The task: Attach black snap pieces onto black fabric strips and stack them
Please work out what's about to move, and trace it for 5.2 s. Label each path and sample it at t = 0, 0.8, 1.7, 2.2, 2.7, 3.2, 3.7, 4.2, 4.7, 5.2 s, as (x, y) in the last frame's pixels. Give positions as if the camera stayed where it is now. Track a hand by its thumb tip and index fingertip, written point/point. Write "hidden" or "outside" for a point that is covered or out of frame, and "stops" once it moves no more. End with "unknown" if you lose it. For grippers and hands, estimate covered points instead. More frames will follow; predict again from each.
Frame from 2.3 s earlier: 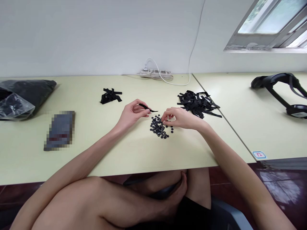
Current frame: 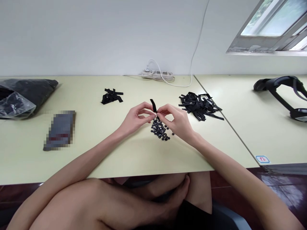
black fabric strip: (154, 108) (156, 116) (158, 116) (159, 118) (161, 119) (159, 116) (158, 116) (163, 119) (160, 120) (162, 116)
left hand: (159, 116)/(154, 113) (155, 118)/(155, 118) (155, 117)/(157, 119) (156, 118)/(157, 119) (157, 121)/(158, 122) (154, 119)/(156, 118) (153, 118)/(156, 121) (152, 112)/(155, 113) (159, 117)/(159, 116) (159, 114)/(158, 114)
right hand: (158, 114)/(159, 116) (161, 117)/(159, 121) (167, 115)/(166, 116) (160, 124)/(164, 124) (160, 113)/(161, 116) (157, 119)/(159, 117) (157, 115)/(158, 115) (160, 116)/(164, 114) (160, 120)/(163, 117) (161, 114)/(161, 114)

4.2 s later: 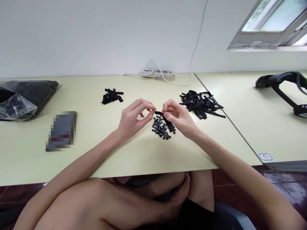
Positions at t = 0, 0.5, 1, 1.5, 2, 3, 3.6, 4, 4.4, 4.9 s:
black fabric strip: (164, 118) (161, 119) (162, 115) (158, 112) (157, 116) (154, 118) (153, 113) (155, 109) (155, 110) (157, 108)
left hand: (153, 111)/(156, 112) (160, 116)/(160, 115) (159, 113)/(159, 113) (159, 112)/(156, 113) (160, 115)/(154, 115) (160, 115)/(156, 114) (158, 110)/(152, 112) (155, 104)/(157, 111) (159, 112)/(157, 111) (156, 109)/(152, 109)
right hand: (161, 115)/(165, 113) (161, 119)/(164, 116) (162, 113)/(162, 112) (159, 112)/(161, 109) (158, 113)/(159, 113) (159, 114)/(161, 106) (156, 119)/(155, 120) (158, 114)/(161, 116) (158, 113)/(162, 113) (160, 111)/(162, 116)

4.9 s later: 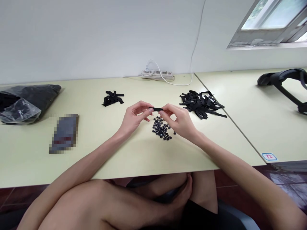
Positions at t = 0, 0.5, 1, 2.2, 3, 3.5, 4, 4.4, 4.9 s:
black fabric strip: (157, 109) (158, 109) (142, 97) hidden hidden hidden hidden hidden hidden
black fabric strip: hidden hidden hidden (171, 98) (156, 120) (154, 121) (154, 117) (159, 110) (156, 116)
left hand: (156, 110)/(152, 110) (156, 109)/(153, 111) (140, 100)/(139, 103) (149, 109)/(152, 105) (160, 122)/(158, 118) (156, 115)/(155, 118) (157, 114)/(152, 119) (159, 117)/(156, 119) (158, 118)/(153, 116)
right hand: (160, 112)/(162, 117) (162, 110)/(165, 116) (163, 105)/(161, 114) (172, 102)/(170, 100) (154, 117)/(160, 116) (153, 123)/(156, 112) (156, 120)/(155, 116) (160, 110)/(163, 113) (156, 112)/(161, 116)

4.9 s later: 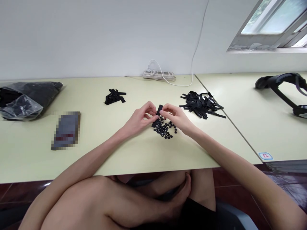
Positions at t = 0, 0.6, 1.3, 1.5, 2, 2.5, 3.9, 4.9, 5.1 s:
small black snap piece: hidden hidden (162, 123) (162, 111) (161, 111) (161, 116) (160, 114) (160, 111) (159, 109)
left hand: (160, 116)/(154, 115) (157, 113)/(158, 109) (158, 116)/(160, 109) (160, 117)/(163, 108) (160, 116)/(163, 106) (159, 118)/(163, 109) (162, 115)/(163, 108) stops
right hand: (158, 111)/(162, 115) (165, 124)/(161, 125) (163, 124)/(164, 125) (161, 112)/(164, 113) (161, 113)/(164, 115) (162, 119)/(164, 119) (160, 116)/(163, 117) (160, 112)/(161, 113) (160, 111)/(159, 112)

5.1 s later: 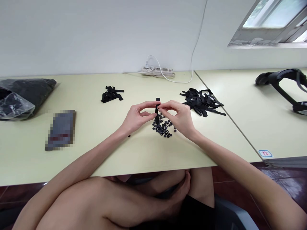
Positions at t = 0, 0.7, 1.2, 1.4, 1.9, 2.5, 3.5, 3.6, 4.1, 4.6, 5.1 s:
black fabric strip: (157, 110) (157, 109) (158, 109) (158, 110) (157, 110) (156, 109) (161, 119) (162, 119) (163, 122) stops
left hand: (159, 115)/(161, 104) (160, 115)/(161, 103) (160, 115)/(161, 103) (160, 113)/(160, 103) (159, 110)/(157, 106) (159, 110)/(155, 105) (159, 114)/(159, 117) (159, 115)/(159, 117) (162, 123)/(160, 120) (161, 119)/(162, 119) (163, 120)/(162, 117)
right hand: (159, 109)/(158, 110) (157, 109)/(158, 108) (158, 108)/(163, 105) (158, 108)/(164, 106) (157, 111)/(161, 110) (156, 110)/(157, 110) (164, 117)/(162, 118) (164, 118)/(162, 118) (164, 123)/(162, 126) stops

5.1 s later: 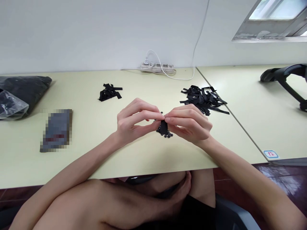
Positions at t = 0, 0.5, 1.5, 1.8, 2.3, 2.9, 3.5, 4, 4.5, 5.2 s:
black fabric strip: (164, 124) (164, 124) (164, 128) (165, 128) (165, 127) (141, 95) (147, 98) (151, 103) (153, 104) (162, 119)
small black snap ring: (128, 136) (128, 136) (128, 136) (128, 136) (128, 136) (128, 136) (129, 138) (140, 152) (142, 151) hidden
left hand: (164, 121)/(163, 117) (165, 123)/(163, 120) (162, 121)/(162, 125) (162, 120)/(162, 124) (164, 121)/(164, 123) (145, 95)/(138, 98) (149, 99)/(143, 101) (152, 102)/(146, 104) (154, 103)/(148, 106) (159, 115)/(160, 118)
right hand: (166, 124)/(164, 126) (167, 123)/(163, 128) (166, 124)/(164, 130) (168, 122)/(163, 127) (166, 125)/(165, 126) (144, 142)/(137, 138) (140, 156)/(131, 145) (146, 147)/(141, 151) (146, 145)/(145, 150) (145, 147)/(143, 154)

